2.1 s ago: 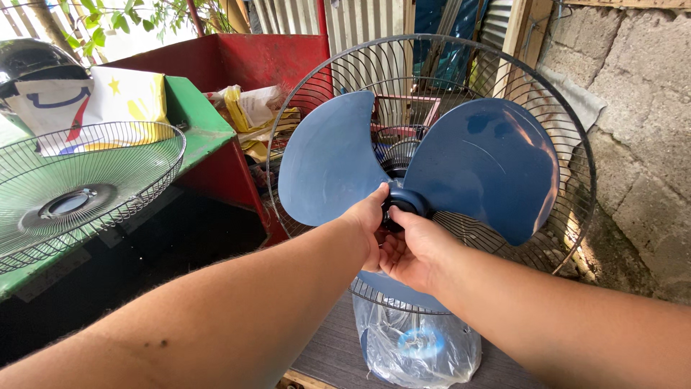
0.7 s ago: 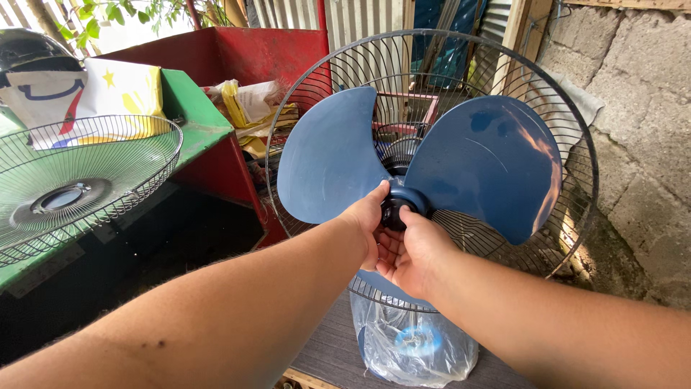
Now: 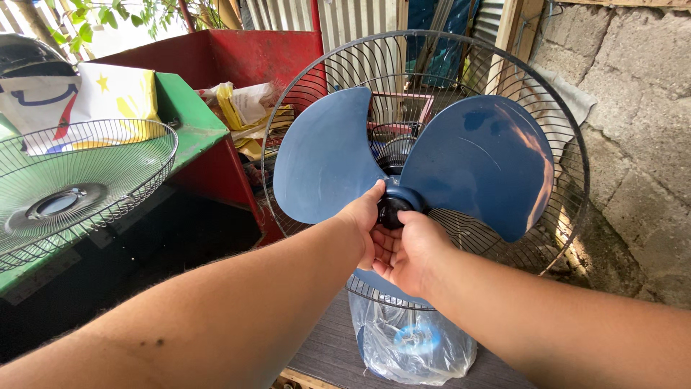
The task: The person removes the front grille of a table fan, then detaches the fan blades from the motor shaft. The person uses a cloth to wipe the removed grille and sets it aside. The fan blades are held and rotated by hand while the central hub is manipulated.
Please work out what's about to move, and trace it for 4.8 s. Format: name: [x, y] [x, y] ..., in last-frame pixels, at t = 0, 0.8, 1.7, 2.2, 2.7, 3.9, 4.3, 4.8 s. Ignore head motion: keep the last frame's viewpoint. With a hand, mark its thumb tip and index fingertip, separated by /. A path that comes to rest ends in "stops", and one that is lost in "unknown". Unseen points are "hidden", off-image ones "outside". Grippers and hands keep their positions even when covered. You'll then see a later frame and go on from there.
blue three-blade fan propeller: [403, 191] [401, 193] [394, 187] [391, 186] [392, 188] [398, 188] [388, 192] [383, 197]
left hand: [382, 180]/[404, 221] [382, 181]/[402, 220] [381, 181]/[398, 212] [381, 179]/[400, 211] [380, 179]/[400, 211] [384, 204]/[398, 216] [368, 209]/[393, 216] [368, 206]/[395, 215]
right hand: [397, 213]/[377, 224] [393, 204]/[382, 227] [398, 215]/[404, 193] [398, 226]/[399, 199] [400, 231]/[406, 198] [408, 231]/[410, 194] [419, 225]/[387, 215] [415, 240]/[394, 208]

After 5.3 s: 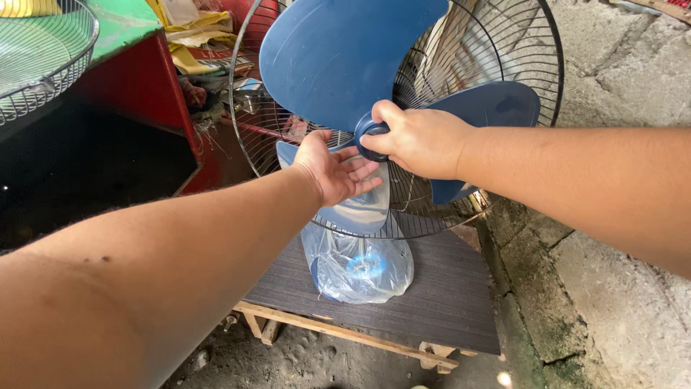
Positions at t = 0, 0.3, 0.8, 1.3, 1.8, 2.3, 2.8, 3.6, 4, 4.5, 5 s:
blue three-blade fan propeller: [367, 122] [366, 124] [368, 125] [372, 121] [367, 123] [371, 120] [377, 121] stops
left hand: [330, 132]/[361, 149] [326, 127]/[363, 149] [322, 114]/[361, 149] [349, 123]/[362, 143] [348, 126]/[362, 148] [341, 129]/[359, 148] [357, 130]/[366, 155] [367, 122]/[366, 152] [358, 129]/[364, 149] [367, 123]/[371, 147] [364, 128]/[367, 151]
right hand: [397, 157]/[368, 144] [392, 166]/[376, 142] [388, 172]/[384, 138] [398, 165]/[375, 137] [391, 168]/[389, 127] [396, 165]/[375, 134] [388, 173]/[403, 144] [383, 133]/[380, 155] [395, 147]/[374, 158] [393, 141]/[384, 155] [393, 148]/[378, 154]

